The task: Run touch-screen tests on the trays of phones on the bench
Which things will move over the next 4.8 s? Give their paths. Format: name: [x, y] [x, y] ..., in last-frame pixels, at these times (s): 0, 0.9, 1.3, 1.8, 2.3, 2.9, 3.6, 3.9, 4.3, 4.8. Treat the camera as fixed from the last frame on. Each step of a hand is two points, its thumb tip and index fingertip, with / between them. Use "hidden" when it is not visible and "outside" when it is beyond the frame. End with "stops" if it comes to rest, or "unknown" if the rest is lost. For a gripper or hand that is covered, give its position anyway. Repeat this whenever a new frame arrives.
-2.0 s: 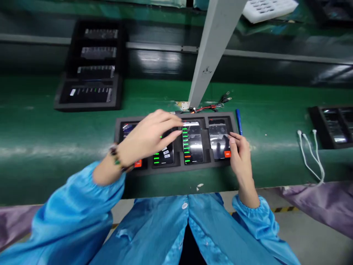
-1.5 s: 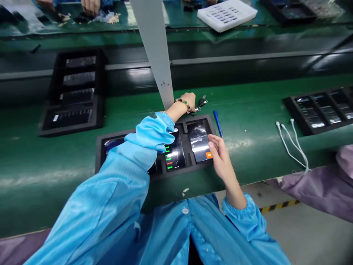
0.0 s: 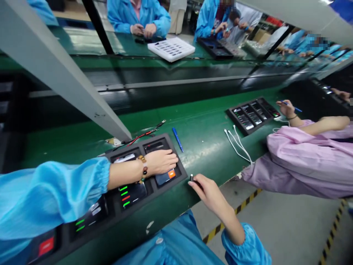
black smartphone: [164, 174] [168, 182] [168, 181] [167, 179] [164, 170] stops
black smartphone: [41, 244] [41, 244] [41, 244] [41, 244] [41, 244] [41, 244] [41, 244] [41, 244] [21, 236] [18, 255]
short black USB adapter cable: [192, 179] [175, 197] [174, 197] [174, 195] [179, 196] stops
short black USB adapter cable: [154, 127] [154, 127] [154, 127] [154, 127] [162, 120] outside outside outside outside outside
left hand: [169, 164]/[172, 169] [162, 172]/[172, 179] [169, 169]/[171, 179] [165, 170]/[175, 173] [164, 120]/[162, 121] outside outside unknown
right hand: [190, 182]/[195, 188] [177, 202]/[174, 203] [175, 201]/[172, 202] [175, 200]/[179, 199] [196, 182]/[197, 183] [78, 226]/[96, 216] outside/[5, 253] outside/[37, 206] outside outside

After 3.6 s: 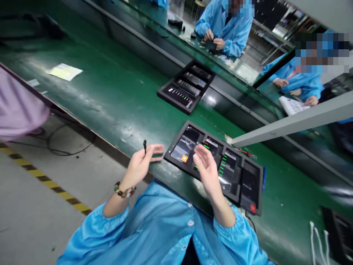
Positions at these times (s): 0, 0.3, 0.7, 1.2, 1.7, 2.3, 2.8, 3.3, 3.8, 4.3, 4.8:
black smartphone: [185, 145] [185, 145] [184, 142] [183, 149] [183, 151] [182, 152] [180, 150] [184, 146] stops
short black USB adapter cable: [145, 147] [149, 144] [155, 140] [152, 144] [168, 169] [172, 170] [170, 170] [171, 167] [172, 165] stops
right hand: [192, 154]/[194, 147] [197, 134]/[197, 137] [192, 133]/[190, 135] [190, 141]/[185, 142] [187, 138]/[191, 130] [184, 136]/[187, 131] [181, 134]/[187, 130] [286, 199]/[272, 197] [253, 218]/[257, 206] [266, 212]/[269, 199] [258, 192]/[264, 181]

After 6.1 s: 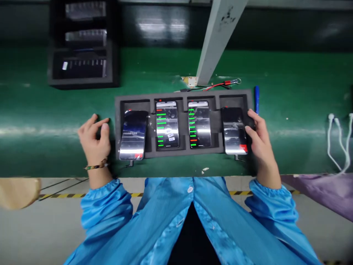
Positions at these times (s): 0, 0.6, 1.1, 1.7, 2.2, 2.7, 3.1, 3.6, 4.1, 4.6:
left hand: [106, 126]/[105, 120] [106, 125]/[106, 120] [106, 125]/[106, 120] [112, 127]/[119, 129] [114, 125]/[122, 123] [115, 125]/[121, 125] [116, 124]/[122, 124] [134, 149]/[120, 117] [130, 145]/[120, 118] [141, 133]/[124, 111]
right hand: [246, 128]/[249, 112] [246, 128]/[249, 113] [247, 127]/[250, 112] [248, 126]/[250, 111] [248, 121]/[249, 106] [238, 127]/[248, 107] [239, 125]/[247, 107] [238, 129]/[249, 107] [239, 127]/[250, 107] [240, 127]/[250, 107]

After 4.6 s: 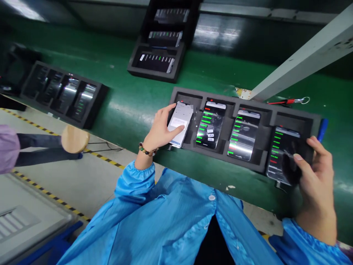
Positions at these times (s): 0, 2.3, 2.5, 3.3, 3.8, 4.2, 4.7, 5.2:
short black USB adapter cable: [282, 188] [282, 188] [282, 188] [282, 188] [281, 188] [282, 195] [254, 260] hidden
short black USB adapter cable: [168, 149] [168, 149] [168, 149] [168, 149] [167, 149] [168, 150] [207, 180] hidden
left hand: [184, 129]/[176, 106] [166, 117]/[168, 108] [166, 117]/[168, 108] [167, 149]/[161, 148] [173, 148]/[169, 147] [173, 147]/[170, 145] [217, 182]/[218, 187] [241, 201]/[245, 200]

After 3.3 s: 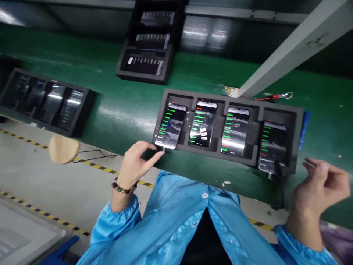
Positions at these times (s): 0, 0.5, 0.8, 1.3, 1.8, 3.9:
short black USB adapter cable: [279, 190] [283, 186] [287, 197] outside hidden [127, 132]
short black USB adapter cable: [162, 150] [160, 150] [160, 151] [201, 177] hidden [127, 115]
left hand: [160, 151]/[154, 151] [167, 150]/[163, 149] [167, 149]/[164, 147] [211, 180]/[213, 184] [237, 195]/[241, 193] [144, 108]/[137, 111]
right hand: [316, 165]/[309, 163] [261, 174]/[265, 174] [263, 173]/[261, 173] [229, 196]/[220, 198] [233, 185]/[229, 182] [308, 163]/[295, 145]

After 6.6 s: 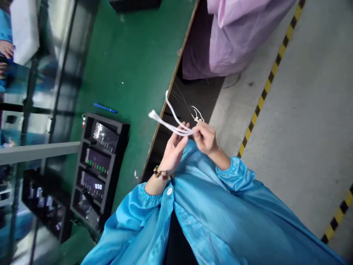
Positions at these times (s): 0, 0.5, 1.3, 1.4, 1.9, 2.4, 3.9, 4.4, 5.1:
bunch of white cables: [174, 124] [114, 206] [102, 222] [104, 223] [107, 220] [114, 209] [114, 213] [116, 211] [113, 220]
left hand: [185, 138]/[187, 126] [109, 207]/[135, 198] [104, 212]/[113, 203] [110, 209]/[114, 202] [113, 209]/[114, 199] [119, 203]/[120, 197] [112, 210]/[122, 203] [112, 210]/[122, 203] [105, 219]/[116, 210]
right hand: [192, 134]/[190, 137] [161, 180]/[155, 174] [76, 157]/[83, 158] [81, 151]/[81, 149] [95, 165]/[92, 166] [97, 169]/[98, 172] [93, 190]/[92, 195] [94, 188]/[90, 194] [73, 213]/[75, 216]

